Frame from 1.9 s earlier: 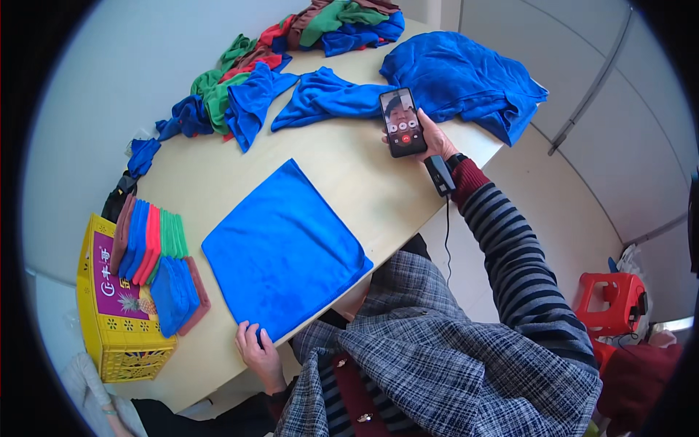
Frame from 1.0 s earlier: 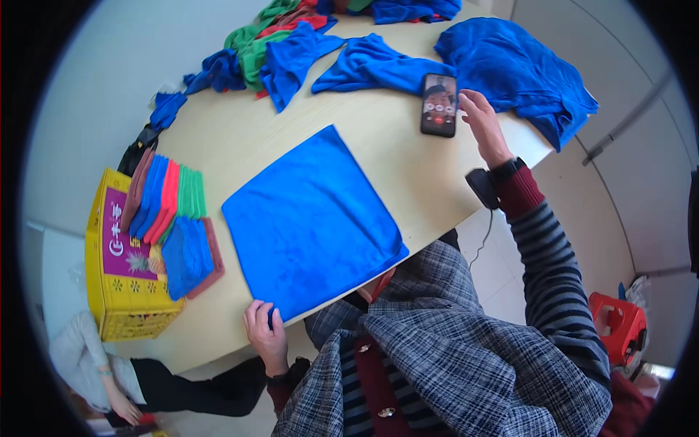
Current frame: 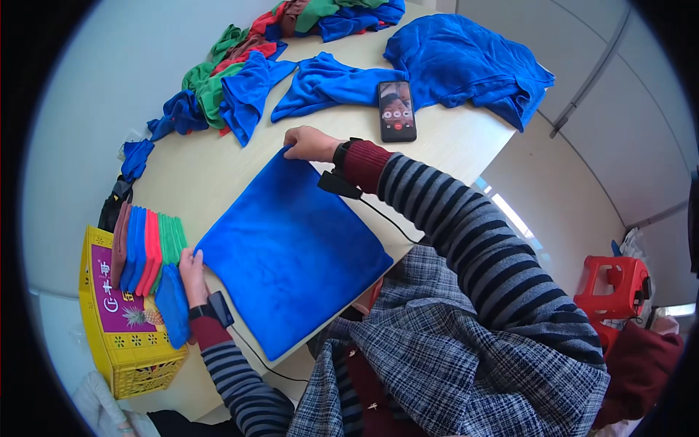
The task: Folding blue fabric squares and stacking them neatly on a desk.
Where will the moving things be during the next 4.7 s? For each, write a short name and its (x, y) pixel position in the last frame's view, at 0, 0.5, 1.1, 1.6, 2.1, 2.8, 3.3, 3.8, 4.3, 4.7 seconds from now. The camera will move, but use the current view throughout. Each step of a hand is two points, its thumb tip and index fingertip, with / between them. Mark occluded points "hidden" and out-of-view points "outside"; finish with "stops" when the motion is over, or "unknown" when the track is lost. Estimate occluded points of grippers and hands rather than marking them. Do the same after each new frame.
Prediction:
blue fabric square: (289, 253) (277, 256) (294, 245) (296, 263) (296, 263) (296, 268) (302, 260) (304, 261) (298, 260) (295, 261)
left hand: (202, 250)/(201, 250) (163, 284)/(163, 278) (264, 287)/(247, 265) (279, 322)/(259, 303) (290, 347)/(279, 337) (371, 260)/(365, 258) (369, 249)/(367, 248) (381, 262)/(376, 260) (381, 260)/(374, 260) (360, 254)/(360, 248)
right hand: (291, 154)/(292, 148) (279, 154)/(280, 150) (311, 278)/(296, 247) (348, 253)/(339, 216) (393, 238)/(377, 220) (396, 239)/(388, 230) (399, 247)/(391, 236) (399, 251)/(392, 238) (391, 256)/(390, 248) (391, 248)/(386, 241)

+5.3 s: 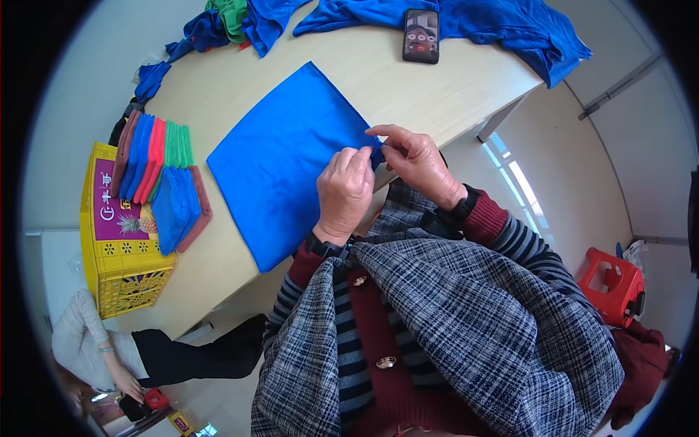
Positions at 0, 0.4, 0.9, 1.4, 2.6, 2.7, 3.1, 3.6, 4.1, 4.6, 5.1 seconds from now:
blue fabric square: (291, 162) (288, 161) (280, 170) (279, 168) (277, 162) (277, 161) (284, 160) (286, 156) (289, 154) (250, 148) (243, 136)
left hand: (366, 163)/(368, 150) (376, 167)/(373, 154) (349, 190)/(344, 178) (270, 257)/(264, 252) (250, 238)/(242, 229) (251, 237)/(244, 229) (260, 237)/(253, 235) (247, 231)/(246, 236) (243, 232)/(242, 232) (175, 244)/(174, 236) (122, 186)/(123, 182)
right hand: (385, 150)/(369, 137) (384, 155)/(371, 149) (385, 152)/(378, 146) (387, 138)/(381, 133) (382, 123)/(380, 121) (383, 125)/(380, 122) (392, 133)/(387, 131) (393, 144)/(383, 139) (397, 148)/(386, 146) (366, 57)/(348, 52) outside

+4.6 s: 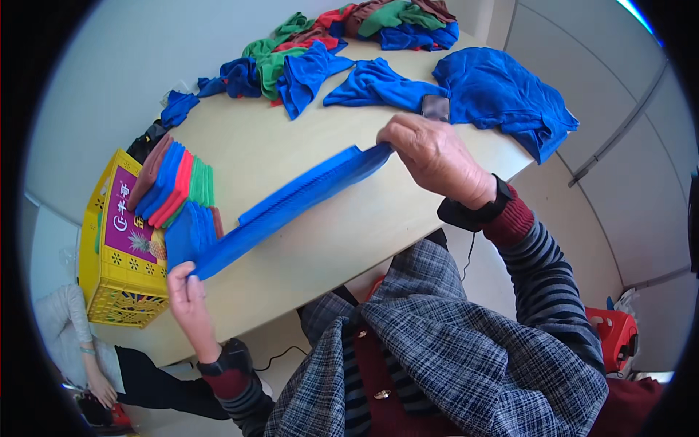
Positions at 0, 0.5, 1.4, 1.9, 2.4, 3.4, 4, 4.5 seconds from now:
blue fabric square: (291, 205) (279, 193) (306, 209) (310, 224) stops
left hand: (195, 277)/(195, 269) (149, 205)/(151, 201) (262, 298)/(262, 293) (269, 295)/(266, 288) (276, 296)/(273, 288) (294, 267)/(282, 237) (284, 242)/(272, 216) (271, 214)/(257, 197)
right hand: (398, 145)/(386, 140) (331, 67)/(322, 67) (400, 214)/(392, 211) (371, 240)/(368, 232) (352, 244)/(347, 214) (337, 245)/(329, 212) (317, 199)/(311, 171) unknown

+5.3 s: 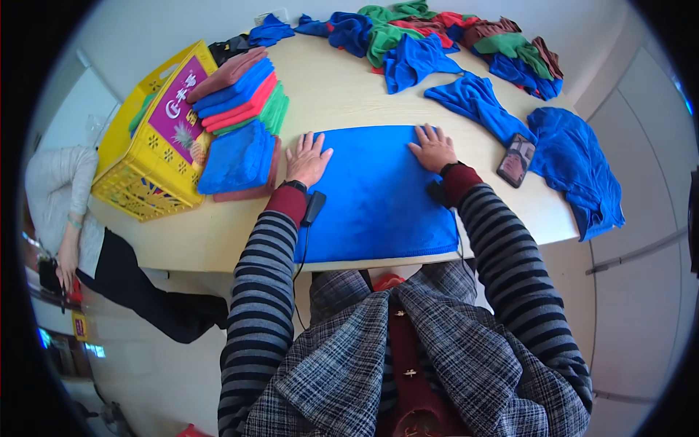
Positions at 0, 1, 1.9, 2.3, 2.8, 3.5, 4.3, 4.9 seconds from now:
blue fabric square: (374, 192) (372, 207) (368, 184) (368, 182) (368, 183) (369, 191) stops
left hand: (331, 152)/(321, 135) (311, 274)/(316, 254) (305, 171)/(297, 168) (301, 165)/(293, 164) (301, 195)/(287, 179) (297, 207)/(288, 185) (297, 203)/(290, 181) (296, 187)/(283, 166)
right hand: (408, 145)/(417, 126) (442, 261)/(435, 233) (428, 157)/(432, 157) (431, 163)/(439, 161) (439, 179)/(448, 169) (448, 196)/(454, 179) (398, 193)/(407, 166) (380, 206)/(386, 176)

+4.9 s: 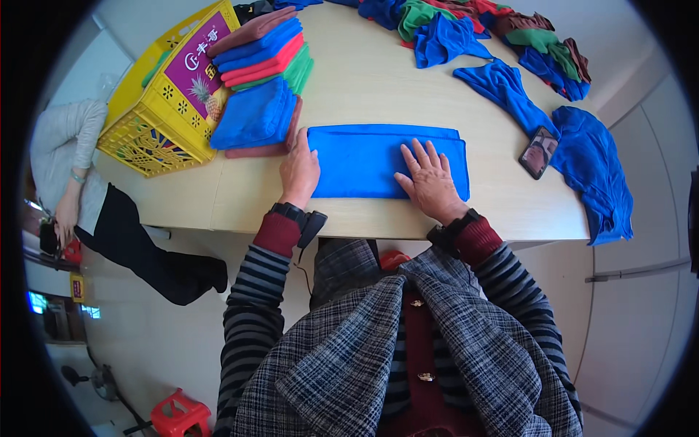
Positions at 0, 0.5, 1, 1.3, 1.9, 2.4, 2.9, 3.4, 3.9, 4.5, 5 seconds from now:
left hand: (313, 150)/(301, 127) (343, 159)/(343, 135) (341, 168)/(331, 141) (336, 171)/(322, 143) (337, 180)/(329, 153) (309, 176)/(295, 153) (311, 164)/(300, 155) (310, 152)/(316, 148) (299, 145)/(304, 137) (390, 128)/(383, 119) (426, 150)/(415, 143)
right hand: (399, 177)/(407, 147) (376, 174)/(384, 143) (426, 161)/(435, 136) (425, 167)/(435, 139) (399, 189)/(404, 161) (435, 190)/(442, 164) (372, 203)/(388, 163) unknown

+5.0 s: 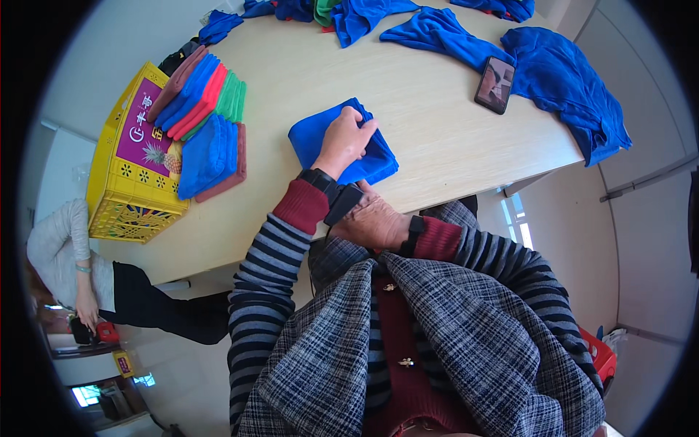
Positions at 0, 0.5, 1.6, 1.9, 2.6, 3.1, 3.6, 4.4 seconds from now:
left hand: (367, 127)/(355, 124) (331, 169)/(323, 143) (299, 139)/(289, 130) (310, 138)/(308, 137) (336, 170)/(321, 142) (336, 206)/(324, 170) (335, 211)/(334, 177) (329, 208)/(328, 184)
right hand: (332, 234)/(322, 203) (337, 237)/(325, 201) (333, 163)/(336, 131) (335, 163)/(338, 131) (335, 163)/(338, 132) (344, 164)/(345, 133) (329, 165)/(328, 135) (349, 168)/(348, 137)

